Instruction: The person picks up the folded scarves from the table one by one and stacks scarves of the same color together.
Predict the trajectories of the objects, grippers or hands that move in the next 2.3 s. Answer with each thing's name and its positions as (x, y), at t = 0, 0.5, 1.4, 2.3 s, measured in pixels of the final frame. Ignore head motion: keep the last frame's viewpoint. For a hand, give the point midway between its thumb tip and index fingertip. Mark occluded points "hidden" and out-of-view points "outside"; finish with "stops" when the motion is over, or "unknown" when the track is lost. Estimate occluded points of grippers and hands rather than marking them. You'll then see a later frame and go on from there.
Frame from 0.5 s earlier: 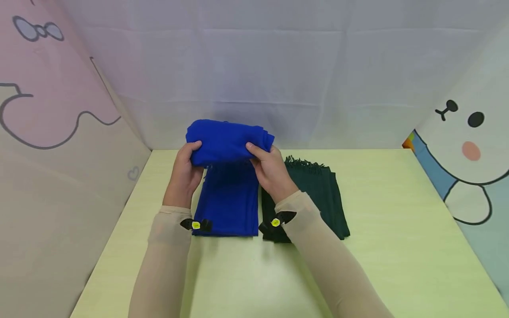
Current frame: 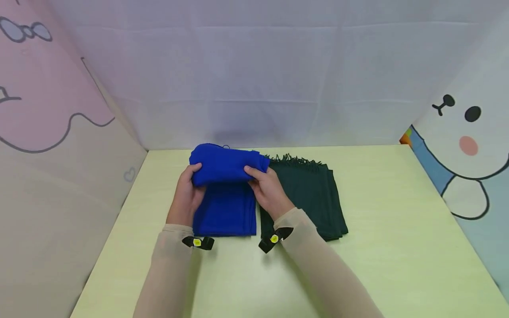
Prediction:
folded blue fringed scarf: (227, 166) (225, 184) (223, 197) (223, 201)
left hand: (198, 160) (195, 186) (193, 213) (189, 216)
right hand: (247, 162) (242, 189) (240, 209) (239, 224)

